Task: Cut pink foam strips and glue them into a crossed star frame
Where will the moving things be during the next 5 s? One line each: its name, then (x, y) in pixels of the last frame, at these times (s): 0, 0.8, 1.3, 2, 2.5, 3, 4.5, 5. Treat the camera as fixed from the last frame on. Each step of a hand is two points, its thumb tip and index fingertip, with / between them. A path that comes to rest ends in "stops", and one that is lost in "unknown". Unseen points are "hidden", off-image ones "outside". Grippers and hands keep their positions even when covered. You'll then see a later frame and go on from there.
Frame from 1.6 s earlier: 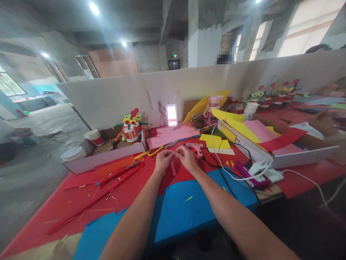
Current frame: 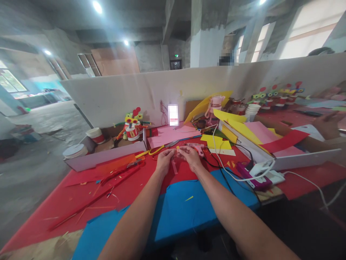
pink hot glue gun: (197, 147) (197, 147) (197, 147) (196, 147) (193, 141) (188, 143) (184, 146) (184, 145)
left hand: (177, 151)/(176, 152) (179, 152)/(177, 151) (178, 153)/(176, 152) (175, 152)/(172, 152) stops
right hand: (178, 150)/(179, 149) (178, 151)/(179, 150) (177, 150)/(178, 150) (198, 151)/(199, 149) (195, 142)/(193, 144) (187, 147)/(188, 150) (185, 151)/(187, 155) (185, 151)/(187, 154)

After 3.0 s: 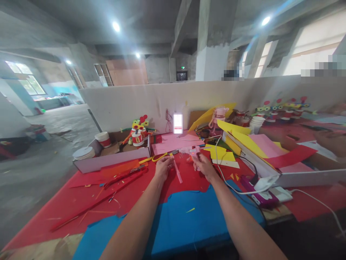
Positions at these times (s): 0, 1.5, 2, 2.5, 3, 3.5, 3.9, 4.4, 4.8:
pink hot glue gun: (192, 152) (188, 154) (188, 154) (189, 154) (189, 153) (190, 153) (193, 154) (197, 156) (200, 157)

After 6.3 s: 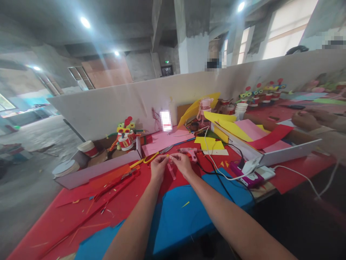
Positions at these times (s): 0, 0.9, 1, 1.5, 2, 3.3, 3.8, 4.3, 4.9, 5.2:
left hand: (170, 157)/(169, 156) (171, 160)/(176, 155) (172, 160)/(176, 156) (168, 155)/(170, 153) (174, 162)/(172, 162) (171, 159)/(170, 161) (169, 159)/(169, 160) (166, 156)/(166, 159) (163, 153)/(164, 161) (171, 158)/(170, 160)

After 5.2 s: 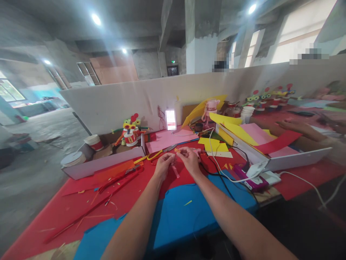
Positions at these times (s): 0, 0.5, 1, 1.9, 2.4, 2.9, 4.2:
pink hot glue gun: (195, 152) (195, 152) (194, 152) (188, 145) (183, 149) stops
left hand: (176, 156)/(174, 158) (175, 156)/(173, 155) (174, 155)/(172, 154) (169, 154)/(167, 154) (170, 154)/(167, 154) stops
right hand: (178, 153)/(179, 151) (176, 157)/(175, 156) (197, 149)/(197, 149) (187, 147)/(188, 154) (183, 151)/(186, 156) stops

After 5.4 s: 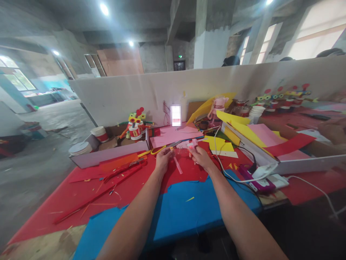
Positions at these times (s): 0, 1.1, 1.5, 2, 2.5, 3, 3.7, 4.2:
pink hot glue gun: (189, 145) (198, 147) (202, 148) stops
left hand: (175, 150)/(172, 149) (177, 150)/(174, 150) (180, 152)/(179, 151) (180, 151)/(178, 149) (179, 151)/(177, 150) (179, 151)/(178, 149) (179, 151)/(181, 150) (181, 151)/(183, 150)
right hand: (188, 147)/(191, 154) (198, 147)/(203, 147) (178, 152)/(178, 147) (182, 149)/(181, 147) stops

